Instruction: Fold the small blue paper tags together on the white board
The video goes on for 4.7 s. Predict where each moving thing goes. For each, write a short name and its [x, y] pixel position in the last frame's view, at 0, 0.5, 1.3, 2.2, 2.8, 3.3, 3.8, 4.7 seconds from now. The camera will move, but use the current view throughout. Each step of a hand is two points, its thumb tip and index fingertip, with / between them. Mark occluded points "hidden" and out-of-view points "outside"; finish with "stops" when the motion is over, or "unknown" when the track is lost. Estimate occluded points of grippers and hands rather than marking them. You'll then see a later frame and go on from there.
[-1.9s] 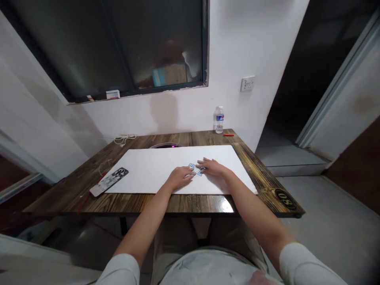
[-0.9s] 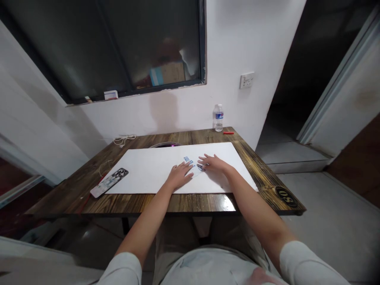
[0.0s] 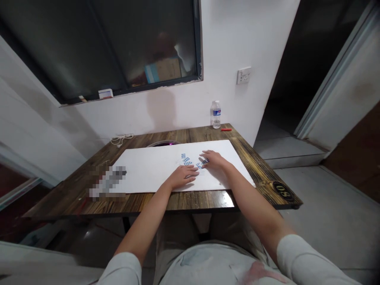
left hand: [195, 178]/[200, 174] [195, 179]/[200, 177] [192, 173]/[194, 173] [194, 179]/[198, 175] [196, 179]/[199, 173] [187, 170]/[190, 169] [188, 174]/[192, 169] [187, 169]/[187, 162]
right hand: [204, 167]/[200, 156] [207, 169]/[202, 165] [199, 173]/[194, 161] [198, 169]/[197, 163] [199, 163]/[199, 159] [199, 174]/[195, 159] [196, 173]/[191, 163] [193, 173]/[189, 164]

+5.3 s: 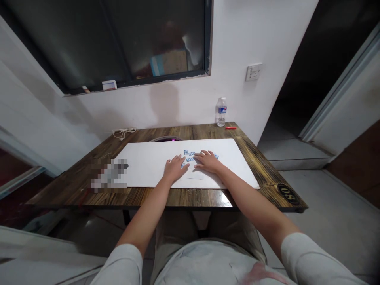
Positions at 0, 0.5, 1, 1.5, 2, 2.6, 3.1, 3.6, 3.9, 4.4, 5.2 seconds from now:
left hand: [189, 165]/[186, 158] [191, 166]/[190, 159] [195, 159]/[193, 150] [194, 158]/[192, 151] [183, 161]/[182, 159] [180, 166]/[182, 165] [191, 166]/[194, 160] [191, 171]/[194, 164] [194, 171]/[197, 162] [196, 172]/[199, 163] [207, 173]/[210, 164]
right hand: [194, 166]/[192, 157] [192, 168]/[191, 158] [195, 165]/[194, 147] [197, 164]/[195, 146] [202, 151]/[203, 152] [214, 143]/[214, 148] [214, 155]/[216, 150] unknown

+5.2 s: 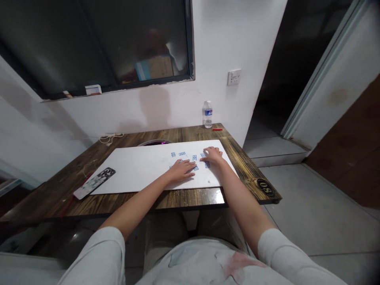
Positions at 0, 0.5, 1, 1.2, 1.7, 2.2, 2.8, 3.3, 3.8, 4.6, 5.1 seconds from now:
small blue paper tag: [207, 165] [207, 165] [207, 165] [207, 165] [207, 165] [207, 165] [207, 164] [207, 164] [206, 163] [191, 162] [179, 162]
left hand: [195, 174]/[198, 166] [193, 175]/[195, 165] [177, 177]/[180, 169] [173, 182]/[176, 172] [181, 183]/[183, 171] [181, 181]/[182, 173] [180, 181]/[178, 167] [182, 172]/[182, 161] [185, 165]/[186, 157] [180, 162]/[183, 160] [181, 163]/[180, 164]
right hand: [199, 159]/[204, 151] [203, 155]/[204, 151] [203, 149]/[202, 147] [199, 147]/[199, 145] [192, 177]/[189, 168] [193, 182]/[190, 171] [202, 177]/[202, 167] [209, 165]/[206, 158] [209, 168]/[206, 161] [193, 162]/[195, 160] [185, 163]/[186, 159]

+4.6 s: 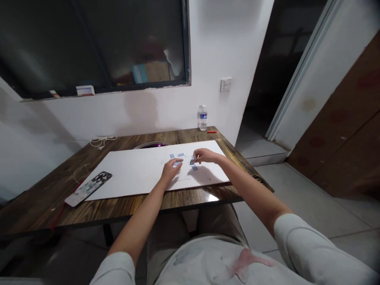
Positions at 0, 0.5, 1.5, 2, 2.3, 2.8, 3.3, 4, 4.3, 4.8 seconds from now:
small blue paper tag: [192, 162] [181, 162] [178, 161] [180, 163] [180, 161] stops
small blue paper tag: [195, 168] [195, 168] [184, 164] [182, 162] [180, 161] hidden hidden hidden hidden hidden
small blue paper tag: [201, 156] [201, 156] [201, 156] [201, 156] [201, 156] [201, 156] [202, 155] [179, 157] [177, 159] hidden
left hand: [182, 163]/[183, 161] [183, 163]/[181, 165] [179, 159]/[179, 161] [180, 160]/[181, 165] [182, 162]/[181, 162] [177, 159]/[175, 159] [176, 159]/[174, 159] [175, 159]/[173, 160] [178, 160]/[176, 160] [180, 162]/[178, 161]
right hand: [194, 162]/[196, 160] [186, 163]/[186, 160] [184, 163]/[187, 162] [178, 161]/[184, 157] [178, 160]/[180, 156] [200, 153]/[198, 149] [204, 158]/[201, 155] [178, 157]/[182, 158] stops

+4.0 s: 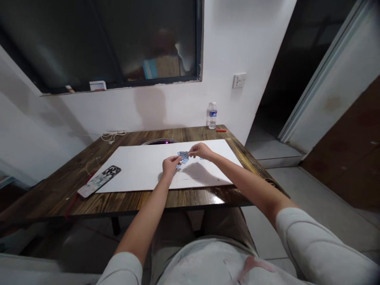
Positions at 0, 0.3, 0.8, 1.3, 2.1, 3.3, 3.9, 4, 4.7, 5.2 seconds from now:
small blue paper tag: [201, 158] [201, 158] [201, 158] [201, 158] [202, 157] [183, 154] hidden hidden hidden hidden
right hand: [186, 155]/[189, 156] [184, 156]/[188, 157] [186, 155]/[188, 156] [203, 159]/[202, 154] [203, 158]/[202, 155] [181, 155]/[182, 153] [189, 164]/[185, 161] [189, 165]/[186, 162] [186, 155]/[187, 156] [185, 158]/[184, 157]

